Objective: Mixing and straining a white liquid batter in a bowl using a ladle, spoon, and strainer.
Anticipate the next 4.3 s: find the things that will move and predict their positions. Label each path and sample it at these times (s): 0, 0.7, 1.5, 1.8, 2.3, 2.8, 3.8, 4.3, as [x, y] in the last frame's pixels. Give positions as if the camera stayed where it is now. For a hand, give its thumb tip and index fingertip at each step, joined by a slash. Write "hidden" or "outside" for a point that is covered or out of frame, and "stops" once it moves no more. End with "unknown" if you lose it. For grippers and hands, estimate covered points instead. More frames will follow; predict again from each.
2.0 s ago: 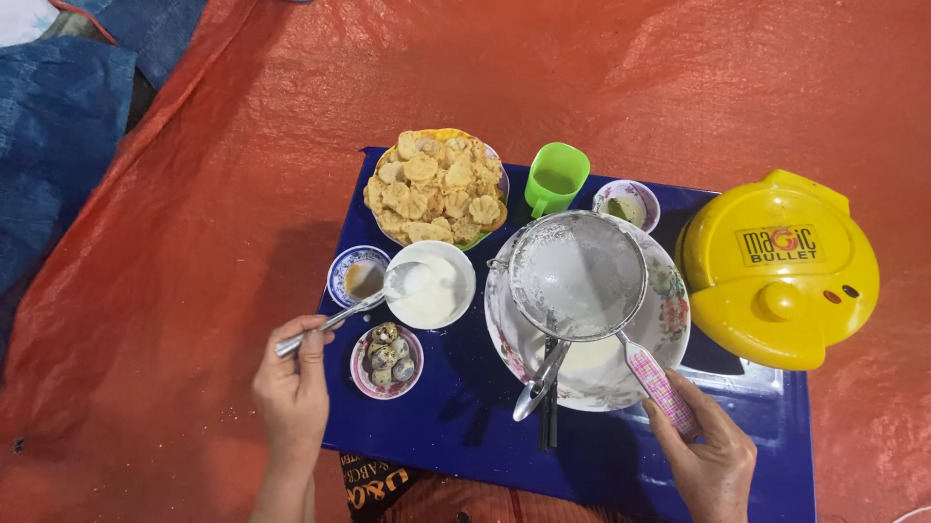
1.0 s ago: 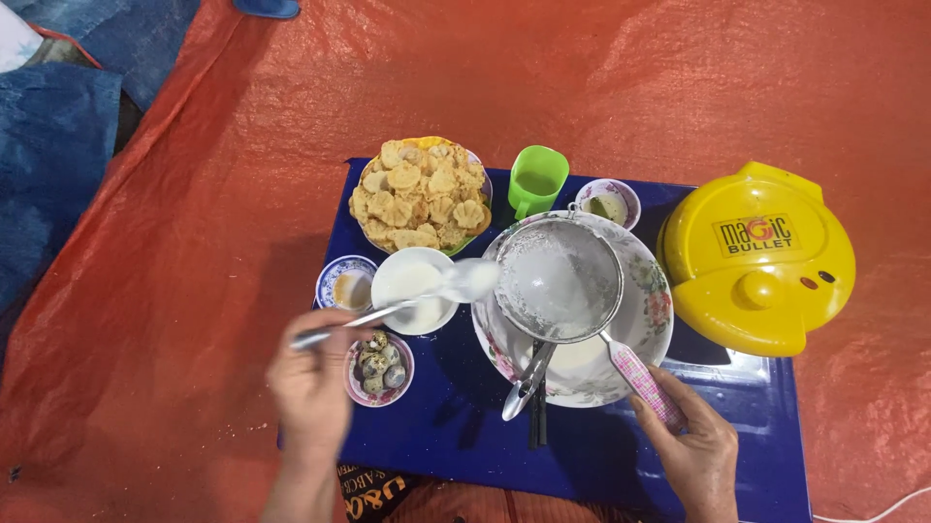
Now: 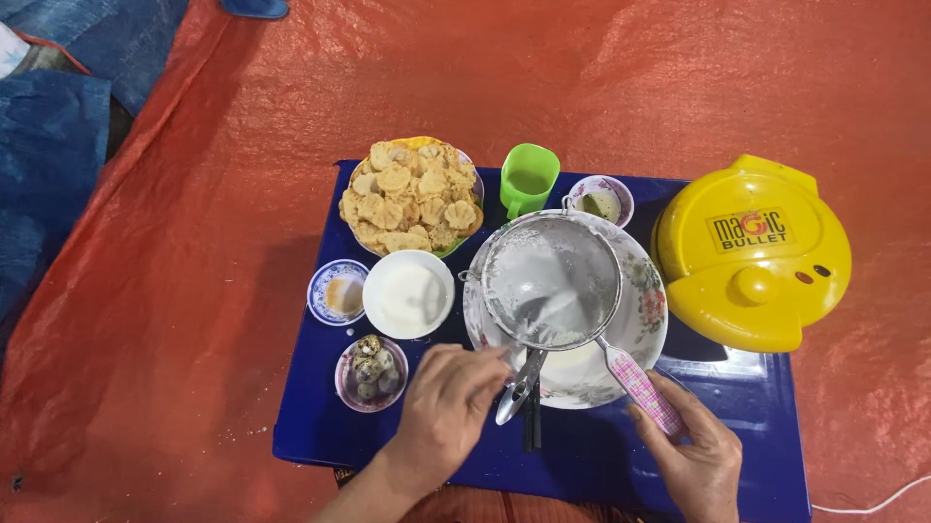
small metal spoon: [529, 340] [524, 319] [549, 307] [507, 310] [378, 282] [317, 308] [349, 296] [349, 296]
metal strainer with pink handle: [556, 289] [559, 290] [600, 262] [565, 271] [457, 259] [373, 301] [399, 297] [401, 296]
left hand: [502, 377]/[502, 366] [491, 346]/[495, 326] [565, 499]/[583, 440] [614, 425]/[624, 367] [493, 392]/[515, 354] [387, 387]/[404, 385] [398, 394]/[377, 341] [390, 408]/[362, 358]
right hand: [636, 411]/[653, 378] [638, 412]/[656, 380] [664, 407]/[684, 365] [631, 433]/[648, 387] [591, 469]/[606, 419] [631, 434]/[629, 410] [602, 427]/[597, 412] [537, 428]/[534, 402]

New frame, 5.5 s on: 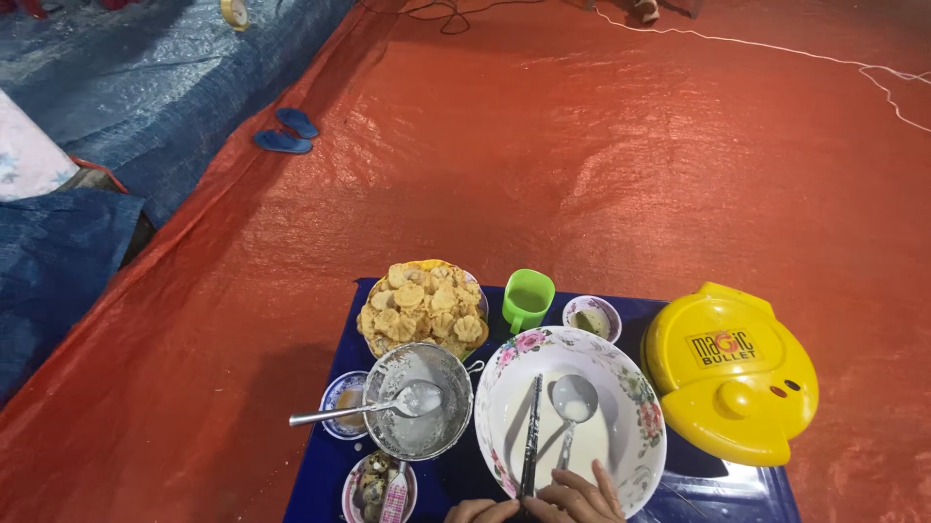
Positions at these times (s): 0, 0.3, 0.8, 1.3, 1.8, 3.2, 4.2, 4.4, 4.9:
metal ladle: [567, 439] [595, 441] [621, 443] [602, 426] [575, 450] [615, 468] [620, 448] [630, 485] [584, 429]
pair of black chopsticks: [531, 443] [533, 443] [537, 449] [512, 489] [518, 508] [522, 481] [556, 462] [538, 495] [461, 502]
left hand: [514, 515]/[520, 501] [535, 504]/[525, 489] outside/[555, 517] outside outside [521, 499]/[521, 486] [560, 493]/[559, 471] [549, 515]/[547, 496] [445, 507]/[454, 494]
right hand: [547, 499]/[526, 494] [605, 492]/[604, 481] [668, 509]/[663, 488] [639, 474]/[634, 463] [651, 501]/[628, 467] [660, 508]/[648, 483] [645, 484]/[628, 472] [658, 507]/[649, 490] [643, 397]/[646, 390]

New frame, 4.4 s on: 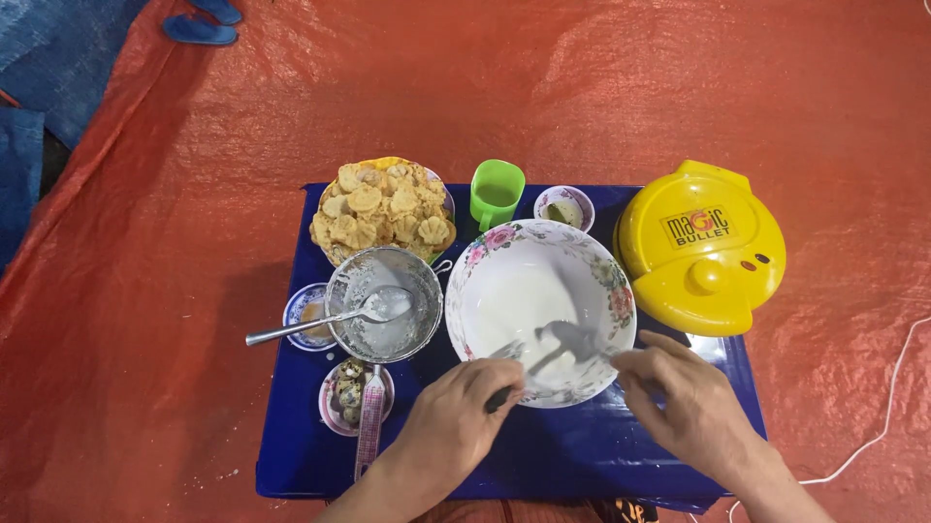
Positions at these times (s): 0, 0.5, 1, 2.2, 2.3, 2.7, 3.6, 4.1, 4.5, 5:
metal ladle: [604, 356] [559, 298] [620, 307] [595, 316] [603, 344] [562, 310] [571, 291] [573, 288] [571, 287] [573, 332]
pair of black chopsticks: [503, 378] [419, 379] [487, 354] [506, 346] [502, 359] [423, 370] [437, 345] [446, 330] [456, 326] [443, 375]
left hand: [520, 396]/[518, 379] [412, 399]/[420, 386] [479, 372]/[488, 357] [509, 364]/[511, 346] [503, 381]/[507, 365] [417, 385]/[420, 369] [428, 369]/[437, 360] [439, 352]/[444, 340] [460, 346]/[462, 331] [447, 394]/[452, 378]
right hand: [626, 377]/[618, 363] [615, 276]/[618, 269] [709, 444]/[707, 439] [620, 358]/[612, 351] [632, 365]/[628, 358] [610, 282]/[609, 278] [598, 317]/[596, 313] [600, 316]/[597, 313] [591, 320]/[584, 316] [613, 307]/[606, 301]

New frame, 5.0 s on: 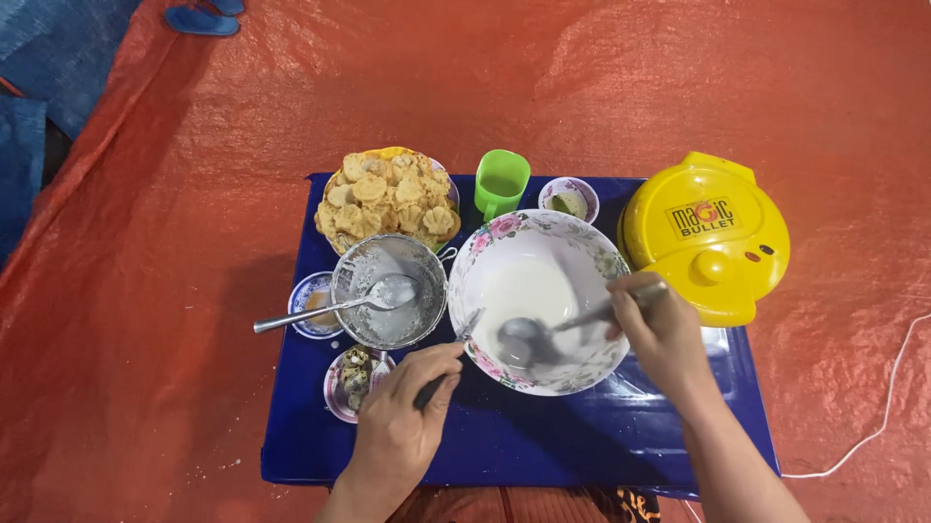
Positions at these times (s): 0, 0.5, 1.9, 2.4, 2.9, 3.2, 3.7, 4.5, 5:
metal ladle: [577, 321] [619, 281] [608, 331] [580, 272] [625, 276] [598, 276] [579, 281] [595, 297] [627, 293]
pair of black chopsticks: [449, 360] [460, 346] [466, 350] [428, 363] [484, 333] [444, 335] [453, 334] [437, 368] [480, 342]
left hand: [454, 379]/[459, 364] [440, 368]/[450, 357] [468, 373]/[471, 362] [413, 389]/[423, 376] [473, 362]/[483, 347] [431, 368]/[441, 360] [464, 365]/[462, 350] [429, 402]/[436, 393] [473, 388]/[478, 376]
right hand: [618, 296]/[611, 290] [708, 294]/[691, 303] [630, 330]/[626, 315] [645, 242]/[639, 238] [738, 395]/[722, 380] [621, 302]/[606, 295] [602, 316]/[588, 310] [675, 299]/[666, 291] [698, 368]/[681, 359]

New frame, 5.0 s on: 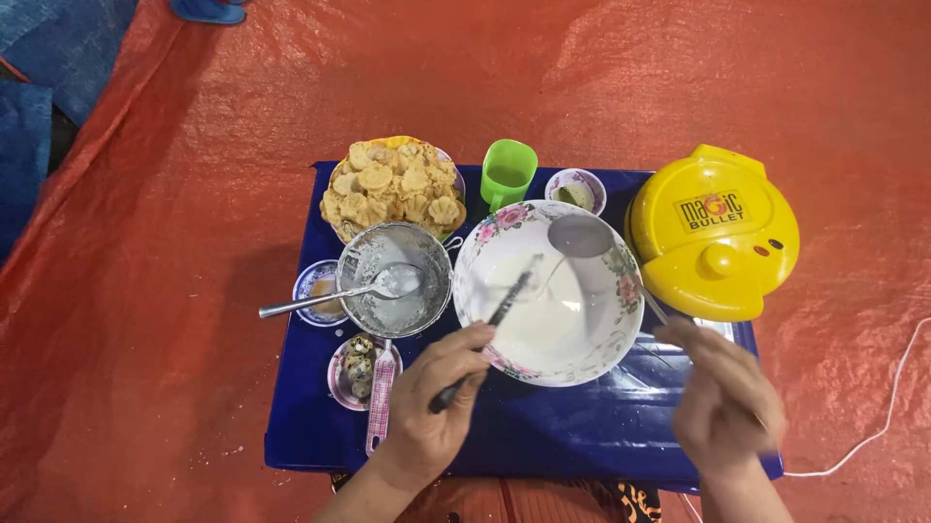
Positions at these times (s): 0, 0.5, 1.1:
metal ladle: [636, 283] [566, 320] [582, 309]
pair of black chopsticks: [487, 328] [432, 321] [455, 343]
left hand: [479, 374]/[485, 362] [421, 354]/[430, 346] [436, 379]/[440, 365]
right hand: [705, 359]/[689, 350] [604, 337]/[588, 326] [642, 334]/[626, 322]

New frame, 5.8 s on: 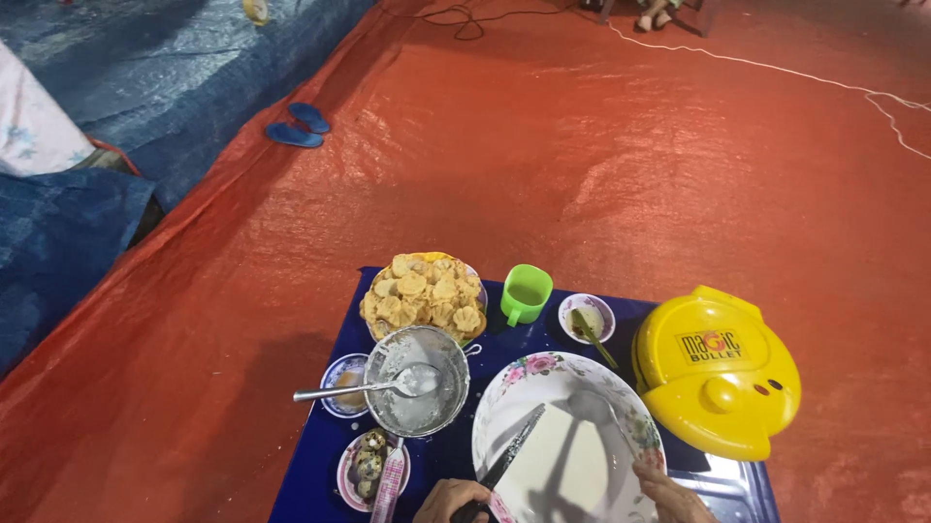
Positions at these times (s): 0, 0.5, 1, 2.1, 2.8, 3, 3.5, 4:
metal ladle: [620, 430] [589, 489] [626, 449] [606, 504] [594, 465] [629, 463] [621, 435] [600, 444]
pair of black chopsticks: [499, 466] [470, 461] [489, 473] [469, 466] [458, 453] [459, 461] [455, 472] [452, 482]
left hand: [486, 509]/[485, 493] [447, 500]/[442, 485] [458, 496]/[462, 495] [451, 499]/[451, 483] [425, 482]/[426, 471] [432, 488]/[431, 480] unknown
right hand: [651, 503]/[640, 473] [663, 486]/[656, 467] [708, 483]/[704, 461] [678, 506]/[660, 499] [656, 509]/[636, 494] [670, 509]/[647, 502] [661, 487]/[639, 467] [657, 474]/[631, 464]

